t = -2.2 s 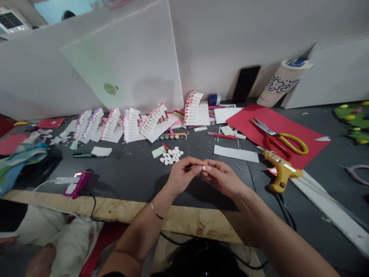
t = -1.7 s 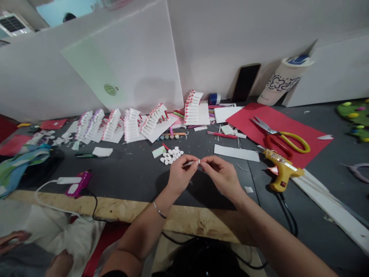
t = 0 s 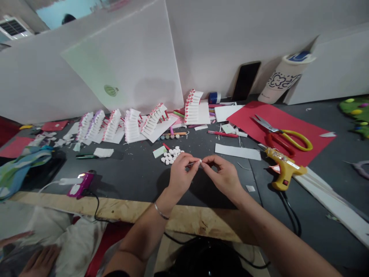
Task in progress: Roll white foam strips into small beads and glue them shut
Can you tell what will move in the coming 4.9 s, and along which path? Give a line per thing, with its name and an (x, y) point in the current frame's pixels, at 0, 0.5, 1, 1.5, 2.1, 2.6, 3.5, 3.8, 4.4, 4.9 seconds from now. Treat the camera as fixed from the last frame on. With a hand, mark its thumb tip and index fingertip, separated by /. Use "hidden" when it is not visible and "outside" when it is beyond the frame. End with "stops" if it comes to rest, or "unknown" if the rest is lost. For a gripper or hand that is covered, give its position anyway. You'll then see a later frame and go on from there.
white foam strip rolled into a bead: (200, 161) (203, 166) (200, 162) (203, 162) (202, 170) (199, 163) stops
right hand: (202, 165)/(202, 166) (202, 167)/(204, 170) (200, 165)/(202, 167) (205, 164)/(205, 166) (202, 171)/(202, 174) (201, 168)/(201, 167) (203, 164)/(204, 165) (203, 164)/(204, 165) (202, 166)/(202, 168) (201, 166)/(203, 165)

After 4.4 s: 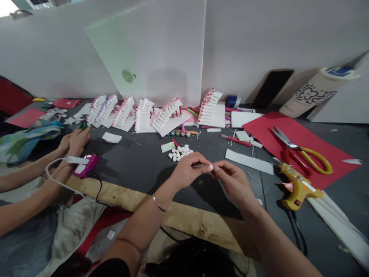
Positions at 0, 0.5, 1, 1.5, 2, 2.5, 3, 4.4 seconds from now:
right hand: (213, 168)/(212, 170) (213, 168)/(214, 167) (215, 169)/(216, 169) (215, 166)/(218, 167) (214, 168)/(215, 166) (215, 170)/(222, 166) (214, 165)/(215, 164) (213, 167)/(214, 166)

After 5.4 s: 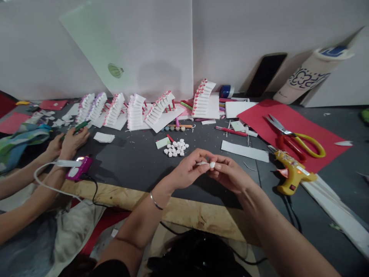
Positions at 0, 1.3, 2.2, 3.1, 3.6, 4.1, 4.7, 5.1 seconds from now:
white foam strip rolled into a bead: (212, 165) (210, 157) (209, 158) (210, 157) (210, 164) (208, 157) (207, 158) (206, 161)
left hand: (210, 166)/(212, 162) (207, 158)/(207, 157) (207, 157)/(209, 158) (207, 158)/(206, 159) (212, 165)/(211, 161) (207, 157)/(207, 157) (206, 159)/(204, 160) (208, 162)/(202, 162)
right hand: (213, 165)/(212, 167) (213, 158)/(214, 157) (211, 157)/(214, 158) (211, 158)/(211, 158) (211, 166)/(212, 165) (208, 161)/(209, 158) (208, 161)/(209, 159) (206, 163)/(207, 161)

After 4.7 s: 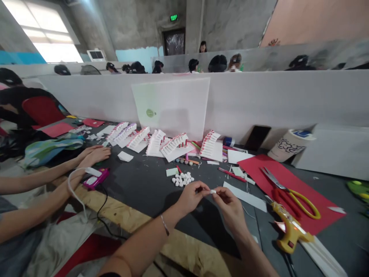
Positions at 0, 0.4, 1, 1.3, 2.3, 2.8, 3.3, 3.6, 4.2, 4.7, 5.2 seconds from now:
white foam strip rolled into a bead: (213, 192) (212, 194) (214, 198) (213, 199) (215, 191) (215, 194) (213, 197) (216, 199) (214, 196) (212, 197) (217, 198)
left hand: (211, 192)/(210, 194) (213, 194)/(208, 195) (214, 198)/(210, 197) (215, 201)/(214, 198) (214, 193)/(211, 192) (214, 195)/(214, 196) (213, 201)/(216, 192) (214, 200)/(220, 194) (213, 197)/(213, 195) (213, 202)/(213, 198) (217, 204)/(219, 194)
right hand: (213, 194)/(214, 194) (212, 196)/(212, 195) (214, 199)/(213, 199) (214, 200)/(214, 202) (217, 193)/(217, 192) (217, 195)/(219, 195) (214, 197)/(214, 199) (217, 197)/(217, 198) (216, 193)/(216, 192) (214, 201)/(214, 198) (216, 200)/(219, 201)

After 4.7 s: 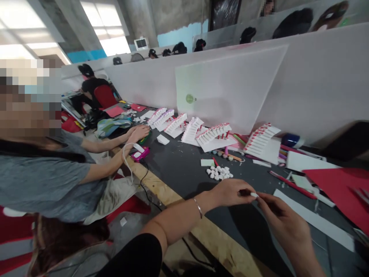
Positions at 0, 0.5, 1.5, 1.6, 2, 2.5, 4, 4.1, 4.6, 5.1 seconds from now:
white foam strip rolled into a bead: (254, 195) (260, 199) (256, 188) (256, 189) (259, 186) (254, 180) (255, 180) (255, 180) (259, 181) (259, 181)
yellow hot glue gun: outside outside outside outside outside outside (296, 220) (290, 218) (285, 215) (282, 215)
left hand: (256, 201)/(256, 197) (259, 205)/(264, 196) (263, 192)/(259, 189) (263, 193)/(257, 190) (263, 189)/(261, 186) (256, 182)/(252, 180) (257, 184)/(254, 180) (257, 183)/(253, 180) (261, 186)/(256, 182) (261, 185)/(255, 182)
right hand: (257, 200)/(256, 198) (259, 200)/(262, 203) (264, 191)/(258, 193) (263, 191)/(257, 193) (264, 189)/(258, 189) (366, 257)/outside (277, 214)/(275, 220) (272, 214)/(271, 220) (266, 212)/(267, 216) (262, 213)/(265, 217)

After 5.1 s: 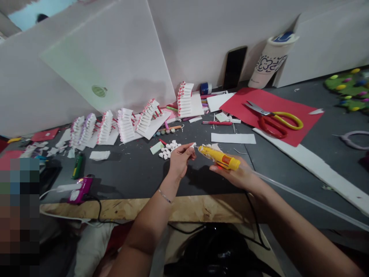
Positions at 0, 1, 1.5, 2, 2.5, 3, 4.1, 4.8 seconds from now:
white foam strip rolled into a bead: (194, 145) (193, 144) (191, 144) (191, 149) stops
yellow hot glue gun: (221, 158) (221, 157) (277, 134) (268, 144) stops
left hand: (196, 148)/(194, 146) (195, 147)/(193, 146) (193, 148)/(191, 146) (196, 152)/(194, 148) (196, 152)/(192, 149) (200, 153)/(195, 151) (202, 155)/(195, 154) (199, 153)/(193, 151)
right hand: (209, 168)/(213, 168) (209, 168)/(217, 170) (273, 127)/(259, 131) (280, 166)/(278, 159) (214, 149)/(201, 143) (206, 154)/(195, 153) (211, 159)/(198, 156) (210, 158)/(195, 157)

